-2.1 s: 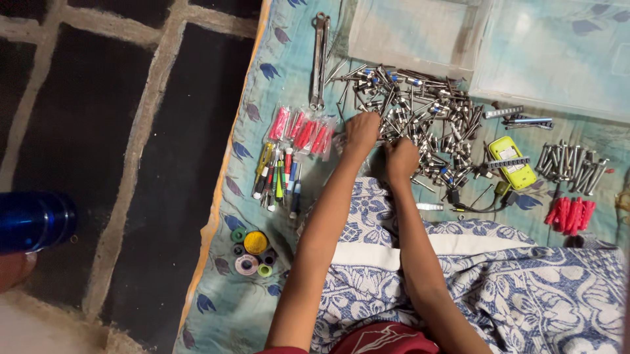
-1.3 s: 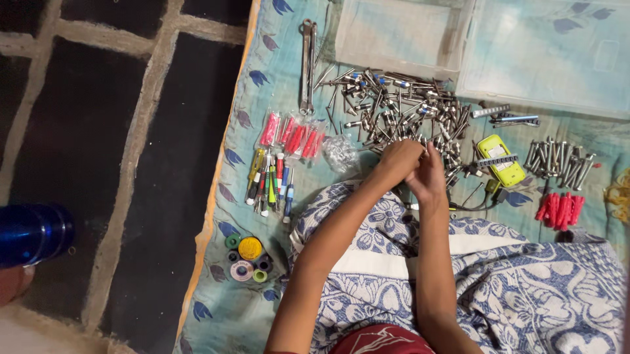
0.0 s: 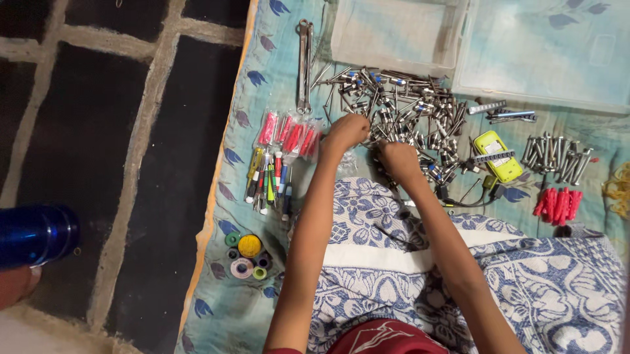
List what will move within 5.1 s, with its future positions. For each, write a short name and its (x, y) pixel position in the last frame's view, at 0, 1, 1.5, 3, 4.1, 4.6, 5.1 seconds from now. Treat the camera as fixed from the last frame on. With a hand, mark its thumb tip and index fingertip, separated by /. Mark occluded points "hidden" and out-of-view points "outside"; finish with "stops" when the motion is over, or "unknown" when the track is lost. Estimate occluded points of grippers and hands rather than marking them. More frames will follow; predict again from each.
bunch of metal nails and screws: (382, 149) (411, 172) (401, 159) (414, 153) (415, 146) (394, 187) (402, 185)
left hand: (365, 133)/(361, 133) (358, 124)/(362, 129) (393, 138)/(393, 138) (411, 115)/(405, 130) (418, 129)/(423, 125) (372, 151)/(376, 152) (404, 165)/(403, 163)
right hand: (379, 153)/(385, 150) (423, 147)/(423, 168) (412, 138)/(409, 142) (429, 135)/(421, 139) (406, 139)/(409, 147) (394, 195)/(396, 188) (404, 190)/(403, 180)

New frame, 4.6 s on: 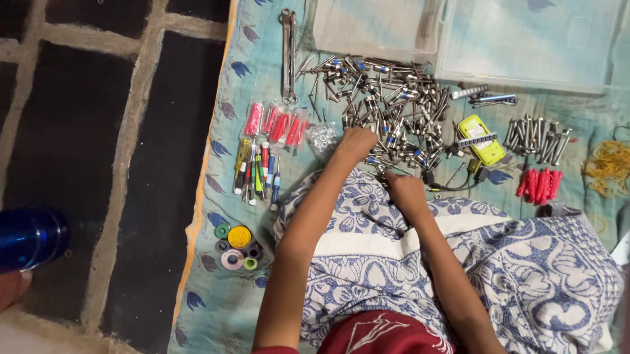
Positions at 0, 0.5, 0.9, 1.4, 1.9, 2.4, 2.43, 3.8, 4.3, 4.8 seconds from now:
bunch of metal nails and screws: (386, 177) (394, 175) (401, 176) (404, 174) (416, 167) (412, 174) stops
left hand: (363, 143)/(367, 144) (394, 154)/(394, 152) (373, 160)/(370, 161) (379, 159)/(378, 160) (395, 159)/(395, 159) (403, 178)/(401, 179) (402, 178)/(400, 179) (358, 116)/(361, 121) (362, 120)/(362, 118) (348, 126)/(351, 125)
right hand: (385, 185)/(388, 178) (396, 180)/(394, 169) (396, 177)/(397, 161) (403, 178)/(405, 169) (413, 165)/(409, 168) (409, 170)/(406, 175) (408, 170)/(405, 176) (411, 166)/(409, 172) stops

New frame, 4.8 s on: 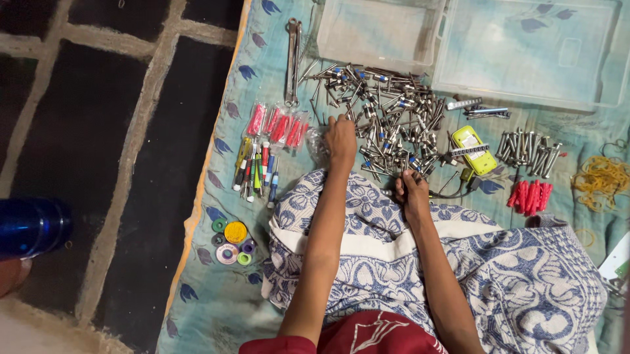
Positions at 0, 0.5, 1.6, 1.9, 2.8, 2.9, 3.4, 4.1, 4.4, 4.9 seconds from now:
bunch of metal nails and screws: (408, 179) (409, 178) (407, 176) (404, 177) (409, 179) (408, 179) (408, 179) (412, 177) (415, 175) (421, 179)
left hand: (345, 130)/(347, 130) (345, 133)/(347, 133) (346, 113)/(342, 116) (347, 111)/(346, 113) (351, 121)/(348, 126) (351, 121)/(350, 128) (352, 130)/(354, 131) (396, 147)/(393, 151) (410, 178)/(404, 185) (421, 189)/(415, 184)
right hand: (406, 171)/(403, 177) (407, 170)/(405, 175) (404, 170)/(402, 177) (401, 170)/(398, 176) (407, 171)/(405, 176) (408, 171)/(406, 175) (409, 170)/(407, 176) (415, 168)/(413, 172) (416, 169)/(418, 167) (426, 172)/(423, 171)

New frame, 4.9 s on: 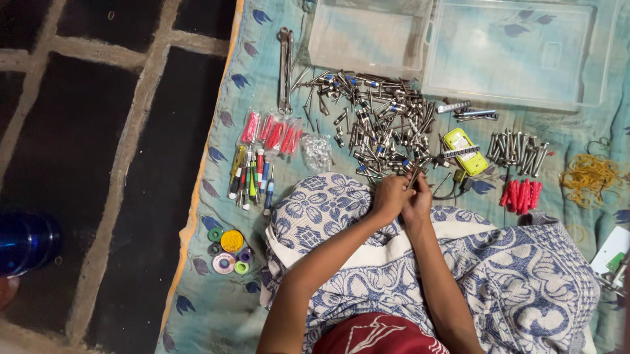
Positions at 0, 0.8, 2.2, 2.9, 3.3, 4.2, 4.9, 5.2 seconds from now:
bunch of metal nails and screws: (413, 181) (402, 186) (348, 132) (350, 117) (354, 121) (390, 146) (398, 146) (393, 149)
left hand: (414, 191)/(407, 187) (411, 163)/(411, 160) (298, 89)/(301, 90) (293, 74)/(294, 75) (309, 82)/(311, 86) (384, 155)/(383, 158) (392, 148)/(390, 151) (390, 154)/(384, 154)
right hand: (419, 174)/(415, 173) (405, 173)/(400, 178) (350, 119)/(352, 122) (360, 94)/(357, 95) (363, 97)/(361, 98) (418, 132)/(389, 131) (429, 136)/(400, 132) (408, 130)/(404, 139)

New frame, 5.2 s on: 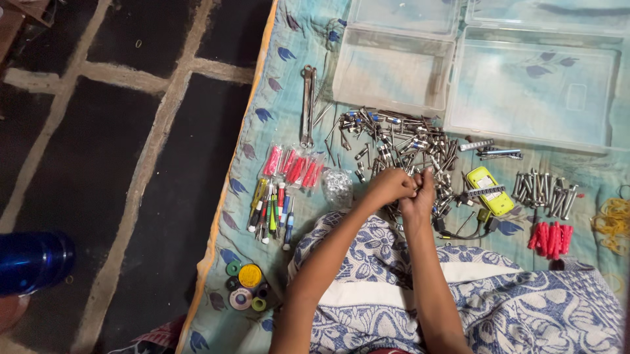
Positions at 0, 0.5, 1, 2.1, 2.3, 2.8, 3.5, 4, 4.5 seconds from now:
bunch of metal nails and screws: (414, 187) (449, 198) (415, 195) (416, 190) (415, 192) (414, 195) (411, 196) (405, 191) (400, 197)
left hand: (412, 192)/(406, 192) (332, 137)/(328, 136) (324, 133)/(324, 135) (367, 137)/(366, 143) (329, 139)/(324, 141) (326, 146)/(329, 148) (329, 145)/(329, 147) (409, 181)/(399, 184) (357, 140)/(353, 144)
right hand: (431, 169)/(426, 177) (476, 180)/(466, 189) (430, 173)/(428, 183) (431, 170)/(428, 178) (429, 171)/(426, 178) (427, 174)/(424, 183) (424, 176)/(422, 185) (429, 166)/(405, 173) (414, 174)/(409, 179)

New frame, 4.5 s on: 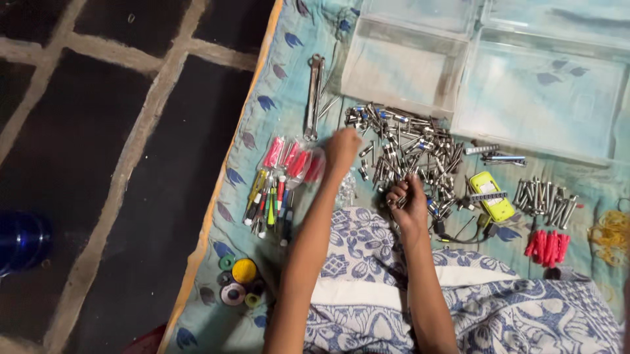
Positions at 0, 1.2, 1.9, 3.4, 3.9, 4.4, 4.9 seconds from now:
bunch of metal nails and screws: (400, 198) (400, 184) (417, 186) (399, 168) (408, 168) (414, 174) (415, 159)
left hand: (359, 137)/(355, 140) (400, 150)/(398, 152) (422, 186)/(415, 175) (352, 123)/(360, 126) (354, 122)/(355, 122) (349, 118)/(350, 118) (398, 152)/(402, 156)
right hand: (416, 176)/(410, 180) (422, 168)/(405, 171) (433, 167)/(420, 167) (412, 146)/(410, 151) (420, 149)/(418, 152) (427, 152)/(424, 157) (446, 141)/(420, 146)

